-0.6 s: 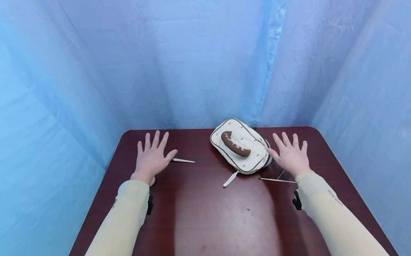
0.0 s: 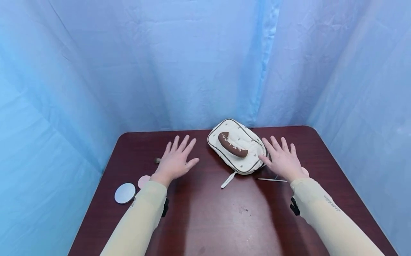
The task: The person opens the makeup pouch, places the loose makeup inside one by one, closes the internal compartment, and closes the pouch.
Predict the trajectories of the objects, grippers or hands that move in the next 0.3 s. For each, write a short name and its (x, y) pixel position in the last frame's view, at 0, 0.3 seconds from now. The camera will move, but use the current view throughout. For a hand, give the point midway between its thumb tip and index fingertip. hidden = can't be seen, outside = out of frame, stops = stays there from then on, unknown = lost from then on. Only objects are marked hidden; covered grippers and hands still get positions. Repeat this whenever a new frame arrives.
left hand: (198, 149) (209, 155)

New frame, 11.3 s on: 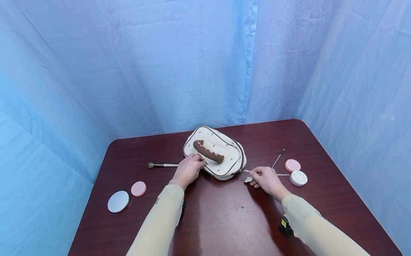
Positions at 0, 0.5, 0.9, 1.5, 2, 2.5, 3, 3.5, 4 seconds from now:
left hand: (205, 164) (212, 169) (229, 177) (227, 175) (222, 174) (217, 176) (214, 176) (211, 176) (208, 175)
right hand: (250, 174) (249, 175) (248, 176) (243, 178) (244, 181) (245, 181) (246, 179) stops

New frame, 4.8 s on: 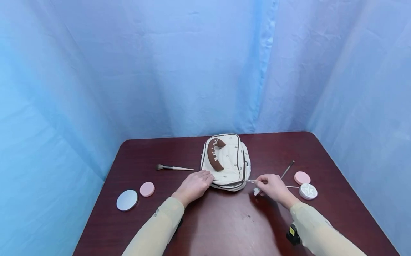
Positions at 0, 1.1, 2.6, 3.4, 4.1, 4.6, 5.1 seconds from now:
left hand: (212, 179) (209, 178) (232, 187) (224, 187) (219, 187) (214, 185) (211, 183)

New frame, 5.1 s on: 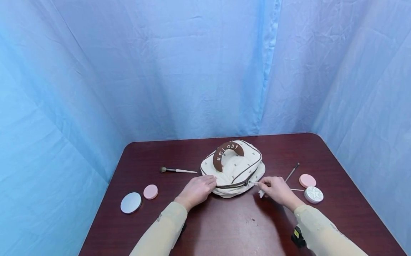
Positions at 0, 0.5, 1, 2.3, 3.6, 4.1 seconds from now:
left hand: (215, 185) (211, 183) (208, 182) (203, 180) (233, 184) (237, 179)

